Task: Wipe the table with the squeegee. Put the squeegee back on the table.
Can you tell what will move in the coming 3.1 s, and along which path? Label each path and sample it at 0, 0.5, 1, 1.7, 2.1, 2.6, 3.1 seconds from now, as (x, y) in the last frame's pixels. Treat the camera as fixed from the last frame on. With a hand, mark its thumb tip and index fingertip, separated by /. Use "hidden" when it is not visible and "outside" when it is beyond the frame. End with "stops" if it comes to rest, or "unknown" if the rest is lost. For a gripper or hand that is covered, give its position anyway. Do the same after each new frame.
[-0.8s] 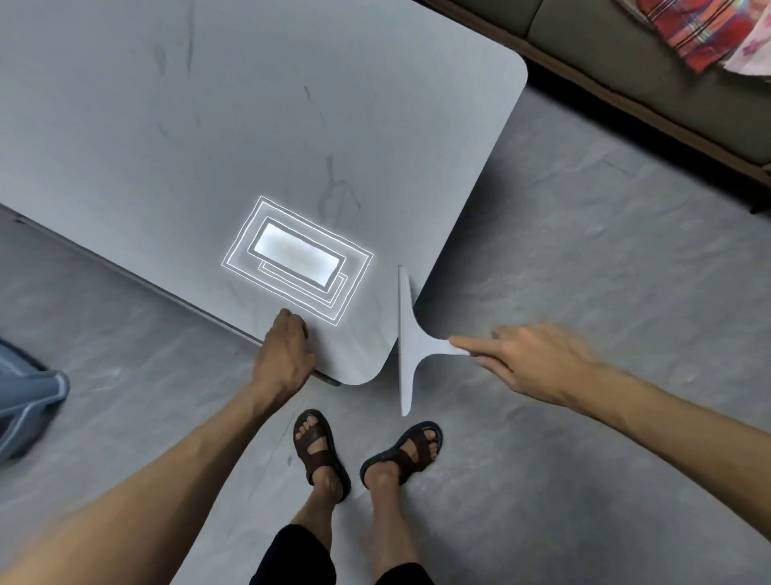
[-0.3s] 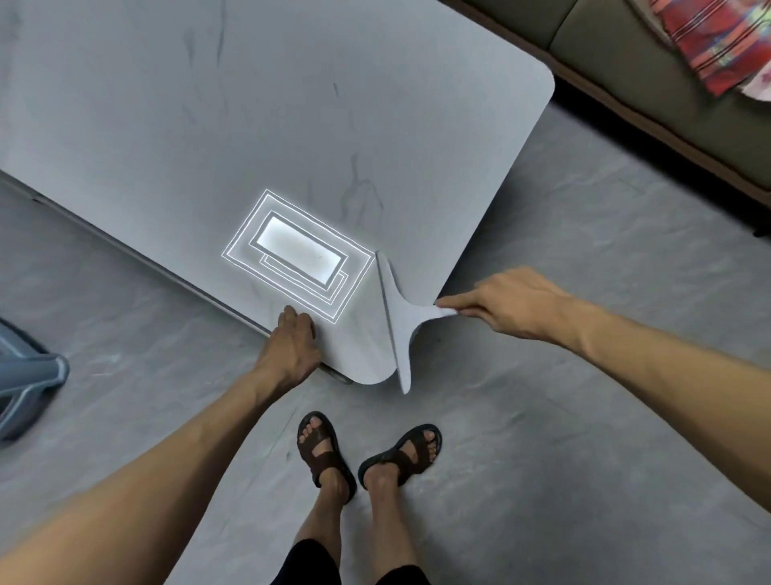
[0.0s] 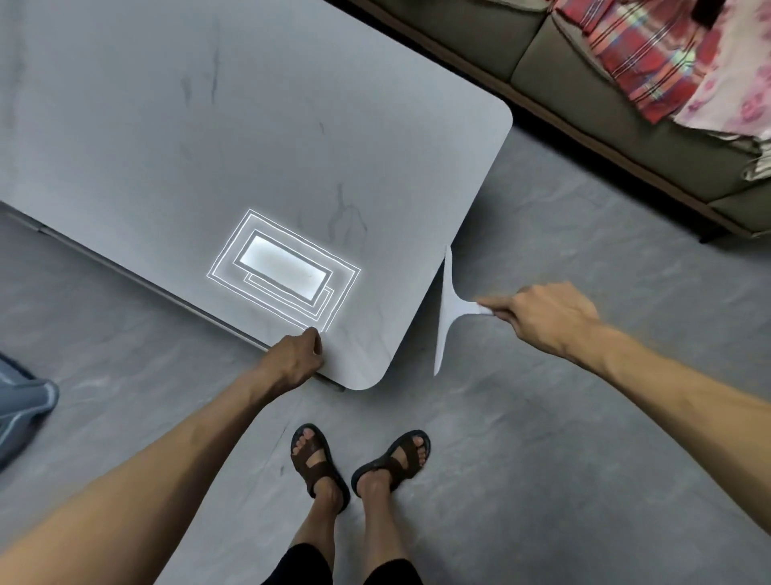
white squeegee: (458, 309) (429, 306) outside hidden outside outside outside
left hand: (314, 357)/(313, 353) (266, 344)/(274, 339) outside unknown
right hand: (491, 307)/(473, 302) (482, 331)/(475, 350) outside unknown

